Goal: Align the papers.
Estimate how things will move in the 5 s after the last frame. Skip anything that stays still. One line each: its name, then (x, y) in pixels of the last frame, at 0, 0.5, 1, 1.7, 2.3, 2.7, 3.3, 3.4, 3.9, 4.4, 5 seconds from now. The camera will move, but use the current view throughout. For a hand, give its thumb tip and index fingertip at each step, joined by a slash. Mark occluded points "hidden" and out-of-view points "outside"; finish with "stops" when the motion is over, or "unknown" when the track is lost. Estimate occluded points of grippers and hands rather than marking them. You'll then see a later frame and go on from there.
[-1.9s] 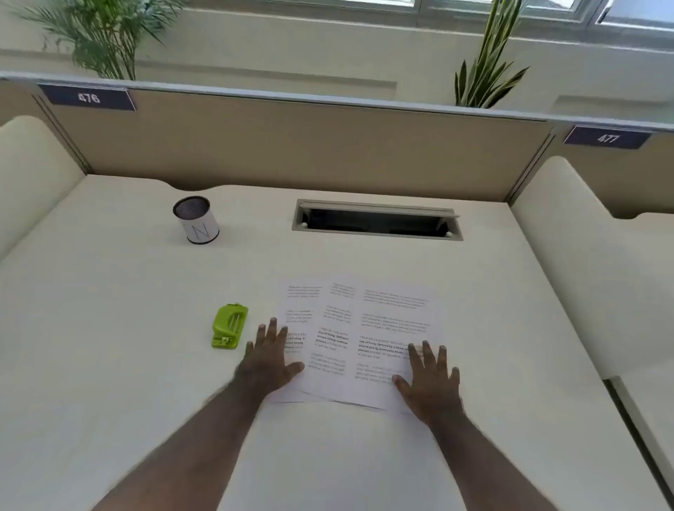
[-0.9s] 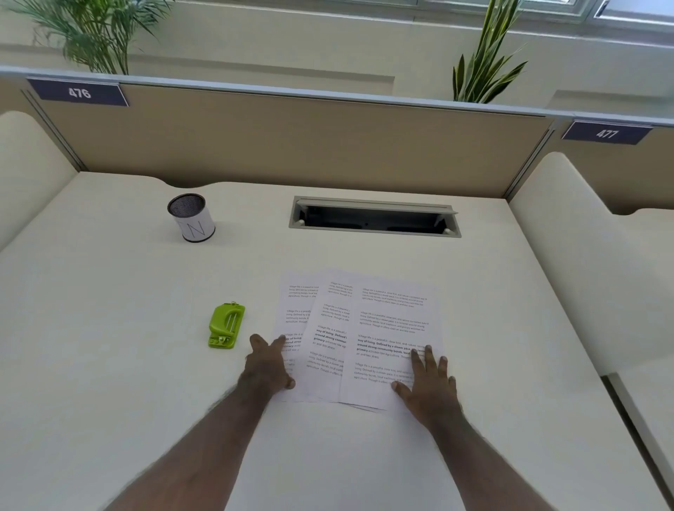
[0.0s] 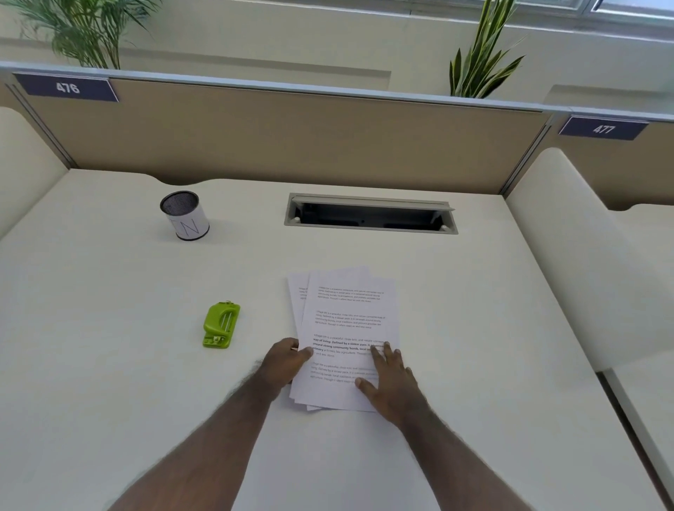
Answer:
stack of printed papers: (344, 337) (347, 339) (344, 364) (362, 272) (356, 300) (356, 300) (340, 296) (349, 288) (354, 294) (347, 303) (366, 296)
left hand: (310, 349)/(307, 351) (304, 368)/(315, 352) (305, 340)/(309, 323) (313, 277)/(321, 261) (330, 304)/(330, 285) (330, 299)/(329, 283) (309, 298)/(313, 293) (293, 290)/(302, 284) (286, 296)/(287, 290) (279, 317)/(280, 309) (300, 311)/(308, 305)
right hand: (359, 377)/(375, 344) (390, 348)/(391, 352) (385, 356)/(379, 342) (400, 302)/(396, 287) (375, 319)/(379, 303) (380, 313)/(383, 298) (393, 331)/(391, 319) (403, 331)/(401, 319) (420, 311)/(416, 305) (411, 316)/(418, 303) (393, 320)/(390, 306)

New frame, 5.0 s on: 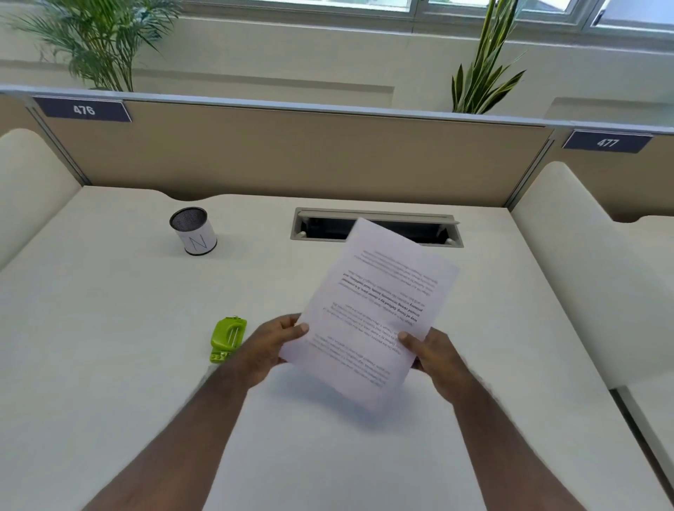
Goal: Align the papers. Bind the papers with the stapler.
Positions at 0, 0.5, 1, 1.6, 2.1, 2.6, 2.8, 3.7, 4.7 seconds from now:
stack of printed papers: (373, 312) (357, 318) (337, 296) (352, 324) (350, 319) (331, 305) (335, 328) (310, 354) (305, 354)
green hole punch (stapler): (227, 338) (227, 338) (227, 338) (227, 338) (227, 338) (227, 338) (227, 338) (209, 334) (226, 333)
left hand: (307, 328)/(315, 321) (320, 310)/(326, 304) (305, 305)/(307, 297) (276, 309)/(282, 304) (276, 324)/(277, 316) (282, 356)/(284, 346) (301, 385)/(303, 379) (226, 333)/(226, 335) (252, 336)/(252, 334)
right hand: (400, 336)/(397, 322) (392, 332)/(389, 325) (393, 331)/(419, 317) (413, 336)/(407, 327) (409, 338)/(407, 332) (367, 342)/(366, 342) (366, 346)/(363, 339) (342, 367)/(338, 358) (337, 366)/(332, 358)

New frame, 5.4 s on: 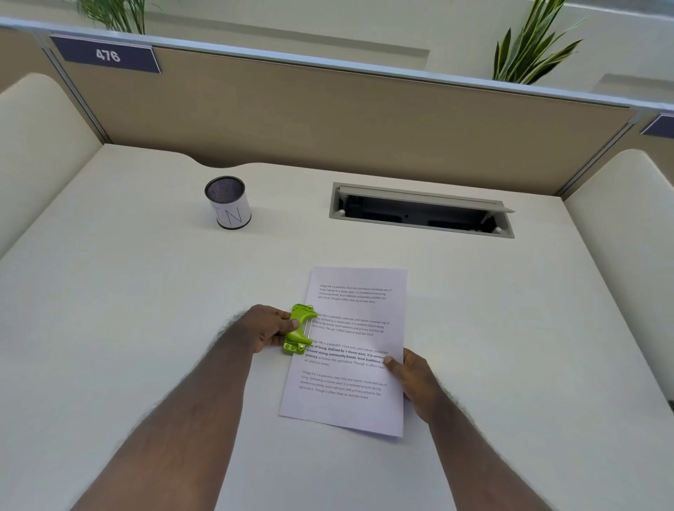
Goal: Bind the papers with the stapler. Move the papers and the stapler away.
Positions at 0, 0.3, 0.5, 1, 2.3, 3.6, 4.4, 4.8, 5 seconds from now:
stack of printed papers: (350, 346) (350, 345) (351, 345) (380, 343) (413, 343) (495, 299) (488, 298) stops
green hole punch (stapler): (299, 329) (298, 328) (299, 327) (287, 325) hidden (267, 321) stops
left hand: (298, 328)/(297, 326) (296, 328)/(294, 325) (297, 327)/(294, 324) (284, 318)/(279, 317) (293, 309)/(293, 298) (454, 299)/(458, 298) (381, 305)/(389, 298) (293, 331)/(298, 315) (276, 332)/(280, 315)
right hand: (385, 359)/(380, 352) (385, 360)/(380, 352) (386, 358)/(381, 351) (414, 362)/(409, 352) (453, 367)/(445, 355) (535, 308)/(533, 311) (483, 308)/(479, 301) (365, 335)/(358, 325) (315, 355)/(315, 330)

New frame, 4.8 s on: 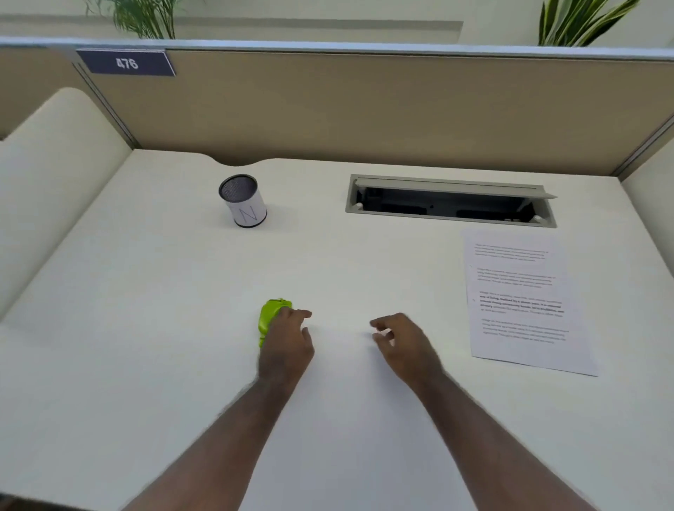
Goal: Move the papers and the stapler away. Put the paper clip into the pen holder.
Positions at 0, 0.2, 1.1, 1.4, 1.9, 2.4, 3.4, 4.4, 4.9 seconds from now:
left hand: (302, 331)/(309, 314) (286, 332)/(291, 315) (303, 315)/(303, 316) (301, 311)/(301, 318) (293, 302)/(296, 307) (304, 310)/(304, 313) (300, 304)/(300, 311) (220, 187)/(225, 191) (223, 175)/(225, 178)
right hand: (378, 337)/(370, 326) (325, 357)/(327, 331) (315, 330)/(316, 333) (320, 329)/(319, 331) (345, 310)/(338, 316) (329, 327)/(326, 336) (325, 333)/(320, 331) (255, 191)/(260, 205) (245, 178)/(242, 183)

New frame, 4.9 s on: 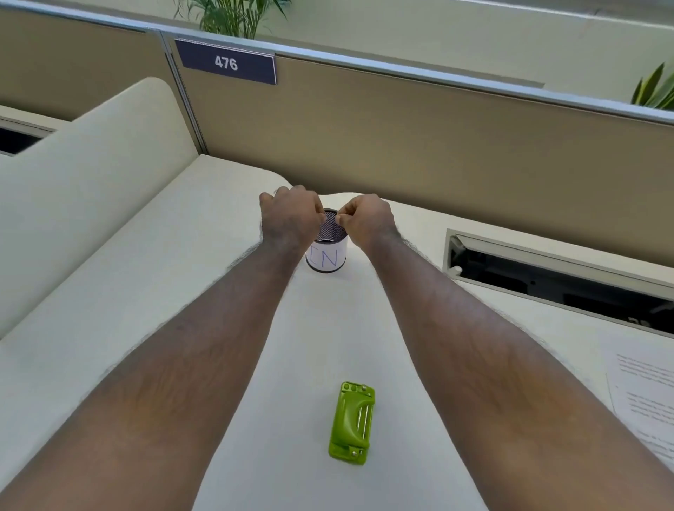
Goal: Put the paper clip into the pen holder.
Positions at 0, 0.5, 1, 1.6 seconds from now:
left hand: (317, 208)/(316, 212) (301, 252)/(302, 239) (295, 322)/(285, 292) (295, 321)/(286, 293)
right hand: (343, 217)/(341, 224) (366, 263)/(358, 263) (343, 274)/(344, 271) (361, 280)/(354, 277)

